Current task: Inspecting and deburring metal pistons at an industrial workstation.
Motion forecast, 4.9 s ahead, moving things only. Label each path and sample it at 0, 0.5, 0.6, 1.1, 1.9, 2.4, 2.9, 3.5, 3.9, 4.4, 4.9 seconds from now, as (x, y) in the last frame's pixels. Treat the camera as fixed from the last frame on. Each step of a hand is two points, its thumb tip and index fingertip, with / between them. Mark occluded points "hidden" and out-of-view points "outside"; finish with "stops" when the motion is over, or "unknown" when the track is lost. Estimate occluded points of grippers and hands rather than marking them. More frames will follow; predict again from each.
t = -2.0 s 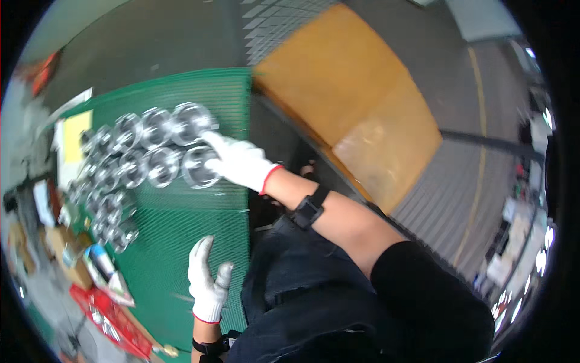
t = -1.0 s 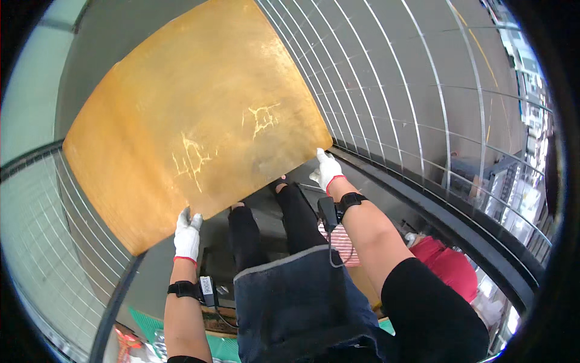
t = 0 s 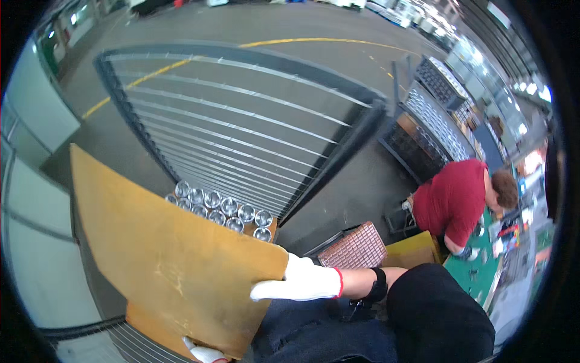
cracked yellow-brown divider board: (177, 259) (221, 153) (296, 145) (389, 203) (365, 238) (392, 247) (403, 260) (381, 248) (381, 247) (412, 248) (412, 248)
smooth orange divider board: (154, 331) (154, 331) (154, 331) (154, 331) (154, 331) (154, 331) (154, 331) (154, 331) (154, 331) (154, 331) (162, 315)
left hand: (185, 332)/(189, 327) (88, 324)/(87, 300) (87, 341)/(78, 302) (323, 170)/(315, 157) (317, 158)/(309, 146) (254, 221)/(260, 202) (180, 270)/(180, 265) (224, 277)/(223, 267) (239, 268)/(236, 263) (231, 289)/(230, 278) (214, 333)/(214, 329)
right hand: (252, 288)/(245, 261) (434, 232)/(417, 195) (445, 227)/(430, 207) (433, 275)/(424, 261) (399, 260)/(387, 255) (405, 255)/(401, 253) (417, 271)/(418, 271) (393, 264)/(386, 264) (397, 266)/(394, 265) (422, 267)/(422, 264) (336, 275)/(329, 266)

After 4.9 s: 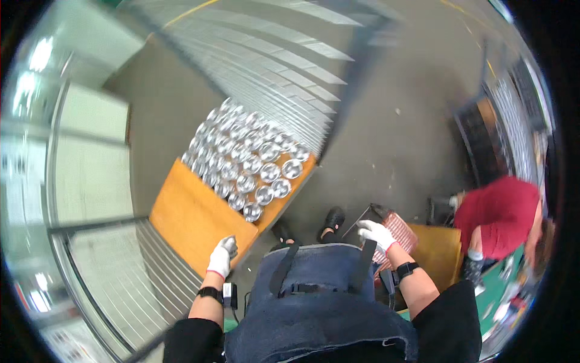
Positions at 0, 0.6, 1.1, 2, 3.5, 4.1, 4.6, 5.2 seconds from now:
smooth orange divider board: (195, 218) (201, 224) (196, 222) (95, 191) (459, 351) (470, 348) hidden hidden
left hand: (230, 240)/(232, 237) (238, 264)/(247, 265) (222, 266)/(230, 262) (106, 289)/(112, 270) (450, 348)/(464, 323) (465, 341)/(473, 328) (433, 316)/(445, 294) (233, 247)/(228, 240)
right hand: (358, 233)/(356, 223) (252, 217)/(253, 214) (225, 220)/(230, 214) (96, 264)/(88, 235) outside outside unknown

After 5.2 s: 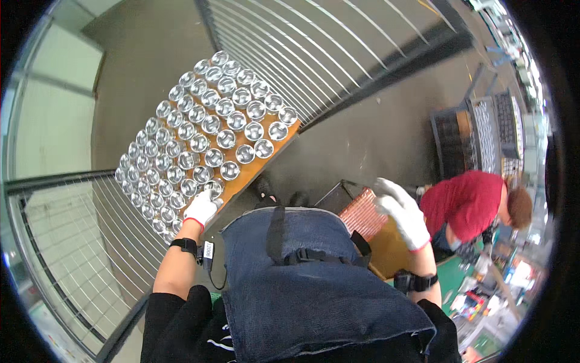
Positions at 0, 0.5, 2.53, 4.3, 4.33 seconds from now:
bunch of four silver pistons: (228, 155) (222, 150) (255, 211) (305, 351) (305, 351)
bunch of four silver pistons: (266, 132) (266, 132) (272, 151) (267, 338) (267, 338)
left hand: (219, 200)/(212, 192) (237, 182)/(226, 166) (273, 213)/(262, 205) (318, 339)/(308, 346) (321, 337)/(308, 341)
right hand: (383, 201)/(380, 183) (284, 154)/(281, 141) (280, 157)/(268, 145) (282, 321)/(275, 327) (283, 315)/(276, 319)

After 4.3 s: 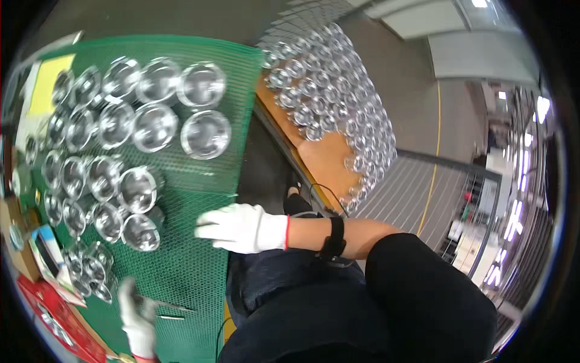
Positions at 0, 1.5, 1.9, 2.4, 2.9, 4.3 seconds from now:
bunch of four silver pistons: hidden (354, 149) (356, 152) (352, 156) (352, 157) (195, 310)
bunch of four silver pistons: hidden (354, 186) (361, 181) (356, 185) (355, 186) (274, 220)
left hand: (149, 301)/(127, 278) (347, 147)/(358, 136) (347, 160)/(356, 149) (343, 160)/(348, 155) (341, 166)/(343, 163) (206, 294)/(194, 291)
right hand: (215, 242)/(197, 229) (345, 191)/(343, 188) (355, 184)/(362, 174) (349, 190)/(352, 179) (348, 191)/(349, 182) (297, 222)/(278, 221)

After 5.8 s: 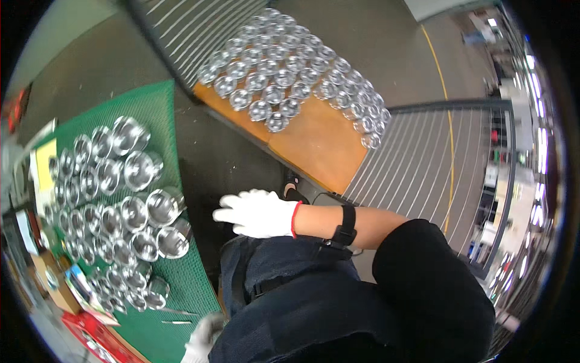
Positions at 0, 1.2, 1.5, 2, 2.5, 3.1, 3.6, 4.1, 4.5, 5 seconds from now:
bunch of four silver pistons: (333, 83) (348, 100) (344, 102) (337, 108) (314, 163) (274, 296) (171, 346) (163, 342) stops
bunch of four silver pistons: (367, 123) (376, 125) (372, 128) (365, 137) (358, 145) (350, 163) (201, 292) (131, 347) (128, 330) (110, 353)
left hand: (222, 332)/(217, 318) (353, 111)/(359, 97) (348, 110)/(353, 101) (341, 114)/(345, 110) (320, 181)/(321, 169) (294, 297)/(270, 294) (176, 345)/(170, 345) (161, 336)/(156, 341) (160, 338)/(155, 343) (168, 338)/(161, 342)
right hand: (239, 230)/(219, 217) (367, 129)/(376, 121) (366, 131)/(368, 123) (360, 142)/(361, 135) (360, 153)/(359, 144) (359, 162)/(350, 157) (231, 283)/(205, 291) (137, 346)/(137, 343) (134, 329)/(131, 325) (135, 349)/(130, 347)

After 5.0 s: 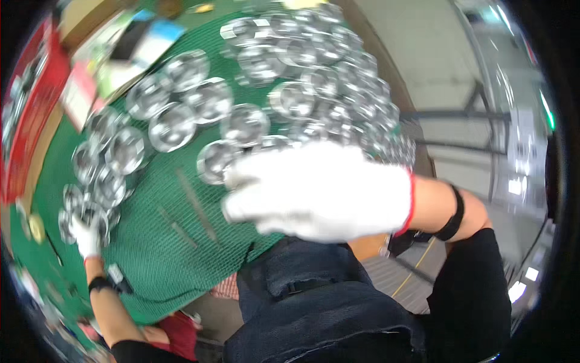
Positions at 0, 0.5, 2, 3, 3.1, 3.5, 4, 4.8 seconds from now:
bunch of four silver pistons: hidden (394, 195) (394, 195) (391, 196) (391, 195) (389, 193) (390, 191) (373, 218)
bunch of four silver pistons: (389, 232) (389, 232) (389, 232) (378, 247) (378, 247) (381, 231) (381, 222) (374, 235)
left hand: (96, 214)/(79, 206) (238, 214)/(246, 181) (387, 198)/(392, 197) (390, 199)/(399, 196) (389, 199)/(397, 196) (388, 195)/(392, 193) (389, 195)/(392, 194) (378, 223)/(380, 222)
right hand: (265, 222)/(240, 209) (366, 279)/(361, 268) (369, 251)/(366, 251) (386, 242)/(386, 246) (385, 244)/(387, 247) (383, 231)/(386, 231) (386, 222)/(385, 220) (369, 240)/(370, 238)

